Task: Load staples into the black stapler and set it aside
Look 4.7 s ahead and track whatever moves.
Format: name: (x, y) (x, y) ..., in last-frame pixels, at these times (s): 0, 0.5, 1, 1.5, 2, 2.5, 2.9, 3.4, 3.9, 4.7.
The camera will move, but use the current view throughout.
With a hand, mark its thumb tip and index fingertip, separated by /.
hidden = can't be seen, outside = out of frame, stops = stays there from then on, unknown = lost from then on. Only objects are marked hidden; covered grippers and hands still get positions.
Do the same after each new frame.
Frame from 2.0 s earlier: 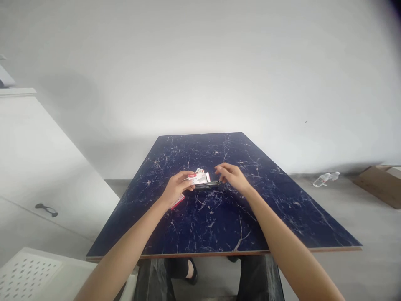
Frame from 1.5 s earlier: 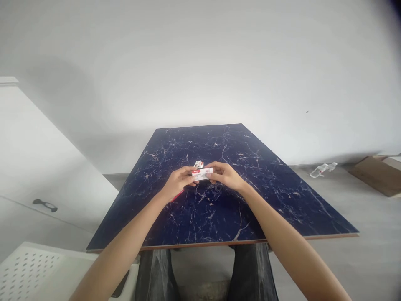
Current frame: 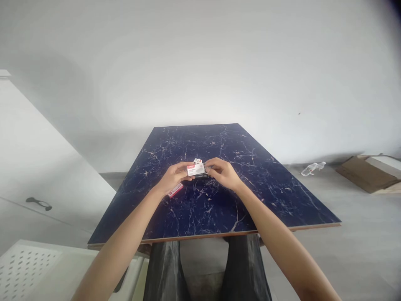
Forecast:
red and white staple box: (195, 170) (197, 171) (198, 172) (191, 164) (193, 167) (196, 169) (199, 173) (202, 177) (203, 174) (200, 165)
silver strip of staples: hidden hidden hidden (214, 159) (217, 159) (212, 166) (211, 167) hidden hidden (216, 163)
left hand: (191, 172)/(195, 165) (193, 174)/(197, 167) (194, 174)/(198, 167) (185, 166)/(187, 160) (188, 169)/(190, 163) (191, 171)/(193, 165) (195, 175)/(197, 169) (198, 180)/(200, 174) (198, 174)/(201, 170) (194, 170)/(195, 164)
right hand: (208, 170)/(205, 169) (208, 169)/(204, 169) (210, 168)/(205, 170) (218, 163)/(217, 165) (220, 160)/(223, 163) (213, 167)/(214, 166) (211, 169)/(215, 167) (212, 172)/(213, 169) (211, 170)/(211, 167) (217, 165)/(219, 163)

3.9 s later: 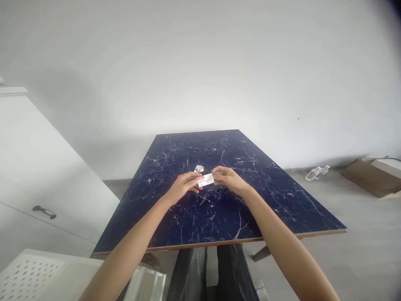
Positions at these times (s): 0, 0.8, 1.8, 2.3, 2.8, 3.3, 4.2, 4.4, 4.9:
red and white staple box: (206, 180) (202, 171) (202, 193) stops
silver strip of staples: hidden (218, 169) (211, 176) (210, 178) (210, 179) (209, 178) (210, 179) hidden hidden
left hand: (200, 181)/(203, 176) (197, 176)/(198, 170) (190, 176)/(192, 175) (192, 177)/(193, 174) (192, 178)/(193, 174) (192, 179)/(194, 174) (192, 180)/(194, 174) (191, 180)/(193, 173) (190, 186)/(192, 172)
right hand: (213, 176)/(212, 173) (218, 171)/(220, 169) (214, 177)/(212, 176) (214, 179)/(212, 177) (213, 180)/(212, 180) (214, 180)/(211, 179) (215, 181)/(211, 180) (218, 176)/(215, 175) (222, 177)/(221, 177)

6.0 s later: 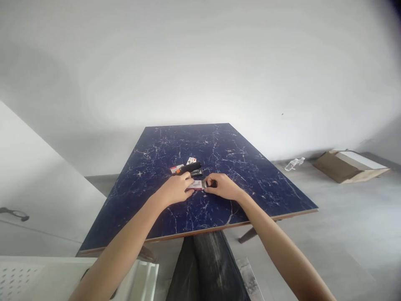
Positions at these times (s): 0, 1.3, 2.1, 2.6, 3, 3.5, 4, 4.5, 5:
black stapler: (192, 169) (192, 169) (192, 171) (193, 174) (194, 175) (194, 175) (195, 176) (195, 177) (197, 174)
red and white staple box: (196, 185) (200, 178) (178, 170) (181, 176) (184, 177) (186, 182) stops
red and white staple box: (171, 193) (171, 193) (171, 193) (171, 193) (171, 193) (167, 173) (185, 176) stops
left hand: (193, 189)/(195, 185) (199, 184)/(201, 175) (176, 167)/(179, 169) (179, 183)/(184, 173) (183, 187)/(186, 171) (171, 181)/(172, 166) (186, 188)/(190, 167) (191, 191)/(191, 164) (181, 166)/(190, 156)
right hand: (208, 189)/(211, 186) (208, 177)/(209, 176) (207, 172)/(207, 171) (201, 183)/(203, 176) (197, 195)/(195, 170) (197, 194)/(196, 172) (197, 194)/(196, 171) (200, 193)/(197, 174) (200, 194)/(197, 174)

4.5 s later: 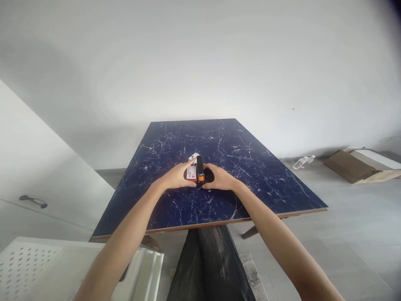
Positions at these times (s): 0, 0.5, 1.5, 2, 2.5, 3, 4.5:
black stapler: (200, 171) (201, 168) (200, 170) (211, 166) (256, 148) stops
red and white staple box: (192, 174) (192, 174) (194, 179) (207, 175) (250, 155) stops
red and white staple box: (191, 172) (192, 171) (192, 172) (204, 169) (249, 151) stops
small white patterned box: (194, 157) (194, 157) (193, 161) (204, 158) (225, 152) (242, 147) (242, 147)
red and white staple box: (191, 179) (191, 179) (193, 183) (206, 179) (250, 158) stops
left hand: (195, 185)/(196, 158) (186, 160)/(195, 150) (188, 186)/(196, 157) (203, 183)/(207, 155) (249, 164)/(251, 143) (197, 158)/(194, 150) (195, 163)/(191, 156)
right hand: (204, 187)/(201, 168) (204, 188)/(201, 169) (204, 187)/(200, 168) (214, 181)/(213, 173) (257, 160)/(258, 150) (215, 161)/(215, 148) (205, 163)/(205, 158)

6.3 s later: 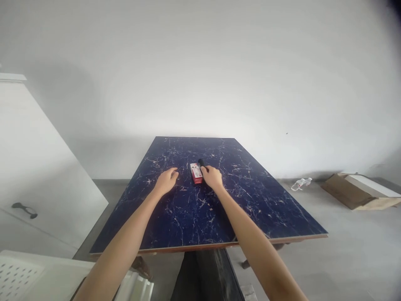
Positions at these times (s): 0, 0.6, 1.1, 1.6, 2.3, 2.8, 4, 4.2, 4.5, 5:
black stapler: (202, 166) (167, 171) (171, 172) (172, 174) (174, 175) (173, 175) (174, 175) hidden hidden hidden
red and white staple box: (197, 178) hidden hidden hidden hidden (160, 172) stops
red and white staple box: (196, 172) (160, 171) (158, 171) (158, 171) (159, 171) (155, 166) (163, 162) (183, 169) (185, 173) (187, 173)
small white patterned box: (194, 166) (166, 164) (169, 165) stops
red and white staple box: (197, 181) hidden hidden hidden hidden (160, 176) stops
left hand: (177, 172)/(178, 168) (160, 168)/(162, 165) (162, 175)/(161, 166) (162, 175)/(160, 166) (158, 175)/(158, 170) (152, 168)/(150, 161) (163, 165)/(163, 161) (178, 172)/(182, 167) (180, 174)/(183, 165) (180, 175)/(182, 171)
right hand: (203, 166)/(203, 170) (180, 174)/(179, 166) (180, 175)/(177, 163) (184, 174)/(180, 167) (190, 170)/(185, 168) (190, 174)/(183, 172) (191, 162)/(189, 164) (190, 166)/(188, 170) (190, 171)/(189, 172) (192, 170)/(191, 169)

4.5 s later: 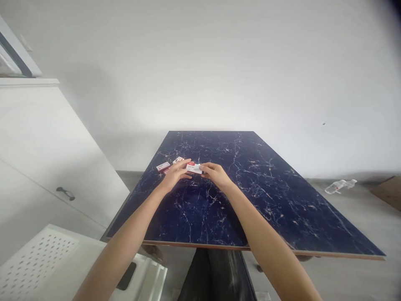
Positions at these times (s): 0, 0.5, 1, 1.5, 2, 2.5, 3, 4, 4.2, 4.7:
left hand: (189, 169)/(193, 160) (190, 170)/(192, 166) (187, 167)/(189, 163) (188, 168)/(187, 164) (190, 169)/(188, 165) (189, 169)/(188, 166) (190, 169)/(187, 167) (188, 167)/(186, 165) stops
right hand: (200, 167)/(199, 167) (202, 165)/(201, 164) (209, 162)/(207, 161) (206, 162)/(206, 160) (206, 162)/(205, 160) (205, 162)/(205, 160) (209, 159)/(208, 157) (205, 161)/(204, 162) stops

